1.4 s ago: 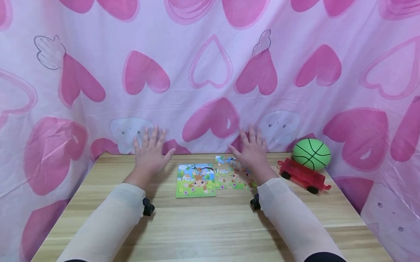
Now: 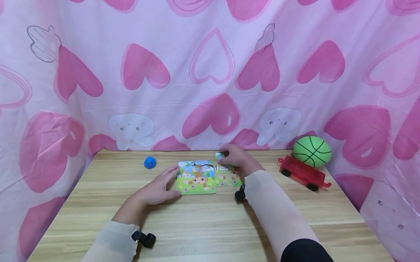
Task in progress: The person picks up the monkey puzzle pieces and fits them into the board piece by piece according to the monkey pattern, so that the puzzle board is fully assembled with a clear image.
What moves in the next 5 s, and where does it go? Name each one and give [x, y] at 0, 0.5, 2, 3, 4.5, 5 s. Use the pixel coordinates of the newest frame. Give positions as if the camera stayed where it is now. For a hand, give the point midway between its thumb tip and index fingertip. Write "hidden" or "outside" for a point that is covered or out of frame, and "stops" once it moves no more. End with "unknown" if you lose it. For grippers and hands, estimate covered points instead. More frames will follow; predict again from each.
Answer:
puzzle corner piece with white cloud: [220, 156] [220, 155] [189, 159] [184, 166] stops
right hand: [219, 158] [218, 157] [187, 159] [183, 167] [217, 148] [234, 151]

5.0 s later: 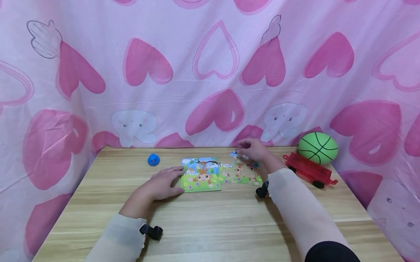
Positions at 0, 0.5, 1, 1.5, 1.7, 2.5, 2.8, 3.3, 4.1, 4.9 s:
puzzle edge piece with blue sky and branch: [236, 155] [236, 154] [236, 153] [235, 152] [233, 152] [207, 158] [202, 159] [198, 161] stops
right hand: [238, 148] [240, 153] [239, 154] [237, 152] [235, 150] [210, 155] [203, 158] [199, 161] stops

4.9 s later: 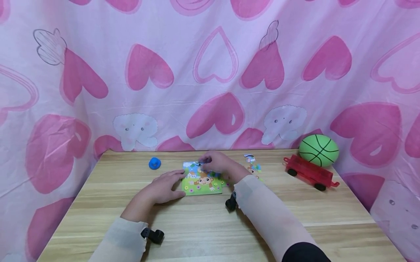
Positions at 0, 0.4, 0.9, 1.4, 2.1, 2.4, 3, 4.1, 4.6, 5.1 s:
puzzle corner piece with dark curved branch: [250, 158] [250, 158] [250, 158] [250, 158] [249, 156] [250, 155] [244, 153] [213, 162] stops
right hand: [200, 165] [216, 155] [239, 152] [249, 153] [247, 158] [248, 155] [245, 151] [213, 162] [210, 165] [209, 166]

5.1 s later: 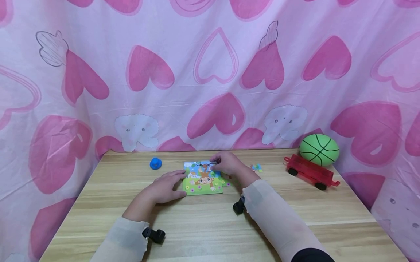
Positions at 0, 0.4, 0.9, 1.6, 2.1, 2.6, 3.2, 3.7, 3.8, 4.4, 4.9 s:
puzzle edge piece with white house: [228, 169] [228, 169] [228, 169] [228, 169] [227, 168] [227, 167] [227, 165] [208, 168] [203, 169] [191, 172] [191, 173]
right hand: [210, 166] [210, 166] [218, 162] [227, 166] [227, 169] [227, 168] [227, 164] [210, 166] [207, 168] [191, 171] [190, 177]

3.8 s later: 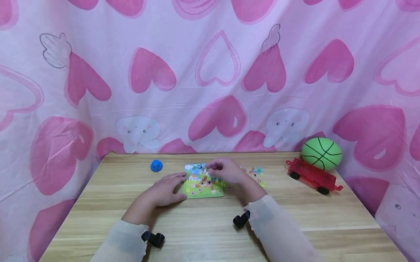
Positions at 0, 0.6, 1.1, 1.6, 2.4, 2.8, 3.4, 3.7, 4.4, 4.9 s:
puzzle edge piece with white house: [204, 172] [192, 175] [192, 176] stops
right hand: [208, 170] [192, 173] [191, 179] [191, 180] [190, 181] [189, 181] [192, 176] [207, 168] [241, 166] [242, 171]

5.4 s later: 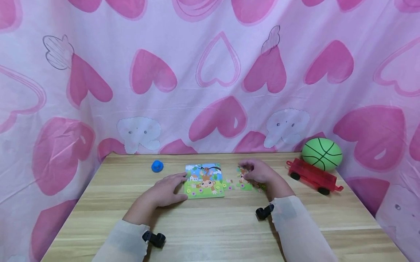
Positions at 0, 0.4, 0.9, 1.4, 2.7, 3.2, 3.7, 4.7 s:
puzzle piece with monkey face: [242, 172] [242, 171] [244, 171] [246, 171] [234, 161] [217, 161] [206, 174] [204, 176]
right hand: [242, 171] [243, 170] [245, 170] [245, 170] [234, 165] [214, 163] [204, 169] [202, 175]

